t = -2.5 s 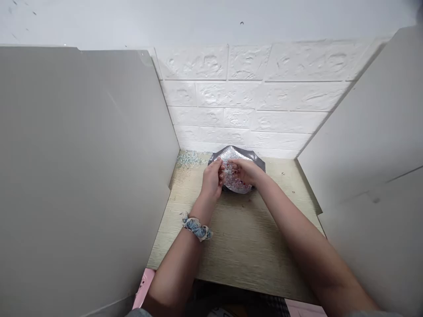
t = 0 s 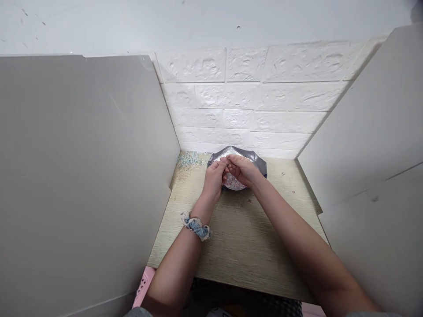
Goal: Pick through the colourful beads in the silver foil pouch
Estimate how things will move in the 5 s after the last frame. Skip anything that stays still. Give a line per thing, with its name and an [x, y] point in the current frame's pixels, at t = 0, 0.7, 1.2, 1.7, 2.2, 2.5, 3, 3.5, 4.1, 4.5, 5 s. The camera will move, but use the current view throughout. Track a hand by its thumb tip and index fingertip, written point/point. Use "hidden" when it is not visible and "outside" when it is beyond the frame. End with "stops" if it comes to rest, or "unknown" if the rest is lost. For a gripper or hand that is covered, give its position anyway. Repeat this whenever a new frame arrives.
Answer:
left hand: [228, 157]/[227, 168] [228, 158]/[226, 168] [227, 159]/[227, 165] [227, 159]/[224, 167] [226, 159]/[223, 167] [226, 159]/[223, 169] [226, 158]/[223, 170] [228, 158]/[225, 171] [230, 159]/[230, 164] [221, 157]/[222, 161] [215, 157]/[216, 161]
right hand: [228, 156]/[227, 159] [226, 158]/[224, 161] [226, 159]/[224, 161] [225, 159]/[222, 162] [226, 159]/[224, 160] [225, 159]/[224, 161] [224, 160]/[223, 162] [225, 160]/[224, 163] [228, 155]/[227, 160] [235, 169]/[233, 173] [238, 173]/[233, 176]

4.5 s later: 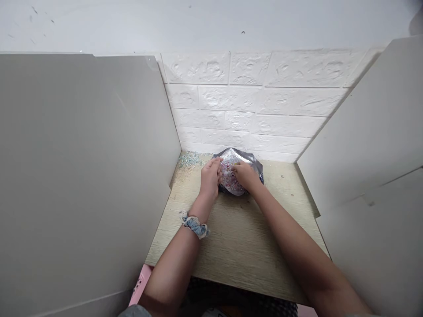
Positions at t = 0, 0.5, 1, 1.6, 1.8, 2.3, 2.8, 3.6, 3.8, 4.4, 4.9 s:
left hand: [221, 158]/[222, 161] [216, 158]/[217, 161] [219, 159]/[219, 163] [225, 161]/[226, 165] [231, 161]/[231, 170] [230, 160]/[235, 165] [230, 161]/[235, 166] [229, 161]/[234, 167] [229, 162]/[235, 167] [230, 162]/[232, 168] [227, 157]/[230, 163]
right hand: [235, 171]/[233, 174] [237, 174]/[233, 177] [237, 179]/[234, 181] [230, 161]/[229, 162] [230, 160]/[229, 161] [230, 162]/[230, 161] [229, 163]/[230, 162] [229, 164]/[230, 162] [229, 165]/[229, 163] [232, 163]/[230, 168] [230, 160]/[229, 164]

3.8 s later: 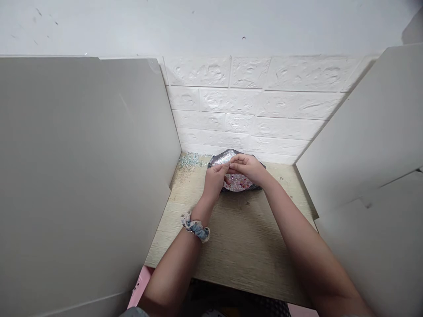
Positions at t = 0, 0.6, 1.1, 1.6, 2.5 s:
left hand: [230, 163]/[235, 168] [231, 163]/[232, 170] [228, 159]/[230, 164] [228, 163]/[228, 164] [213, 156]/[213, 159]
right hand: [229, 166]/[229, 164] [232, 165]/[230, 169] [230, 161]/[229, 165] [233, 166]/[231, 168] [235, 176]/[231, 178]

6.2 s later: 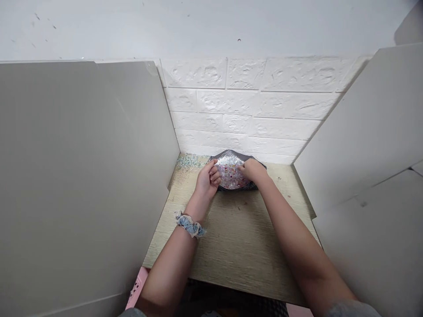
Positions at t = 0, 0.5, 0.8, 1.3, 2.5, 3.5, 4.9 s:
thin beading thread: hidden hidden hidden hidden [248, 155] [252, 118] hidden
left hand: [216, 160]/[216, 163] [219, 161]/[219, 163] [221, 160]/[220, 163] [221, 161]/[221, 164] [222, 162]/[222, 164] [224, 162]/[223, 165] [208, 161]/[206, 164]
right hand: [240, 168]/[244, 168] [243, 175]/[241, 176] [239, 175]/[239, 176] [234, 172]/[235, 174] [251, 146]/[250, 150] [264, 50]/[252, 58] [225, 167]/[218, 166]

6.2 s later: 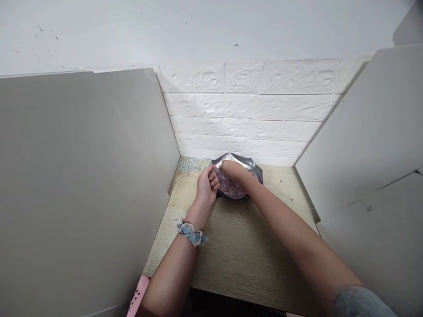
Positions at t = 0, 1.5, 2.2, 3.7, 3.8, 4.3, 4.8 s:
left hand: [215, 168]/[214, 169] [222, 166]/[222, 173] [224, 166]/[221, 174] [209, 167]/[207, 169] [209, 168]/[208, 169] [210, 168]/[209, 169] [224, 169]/[224, 173]

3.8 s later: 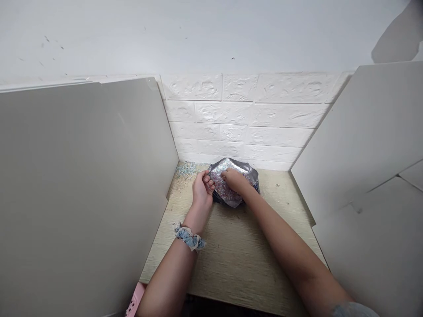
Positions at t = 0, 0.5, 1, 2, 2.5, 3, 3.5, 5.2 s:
left hand: [208, 172]/[206, 173] [209, 172]/[207, 174] [222, 174]/[222, 178] [223, 172]/[223, 179] [223, 172]/[220, 179] [221, 171]/[220, 181] [219, 168]/[222, 174] [209, 167]/[209, 171]
right hand: [224, 178]/[223, 179] [226, 178]/[225, 183] [222, 168]/[221, 169] [220, 171]/[221, 170] [222, 172]/[221, 170] [219, 173]/[220, 171] [219, 171]/[222, 171] [217, 190]/[213, 190]

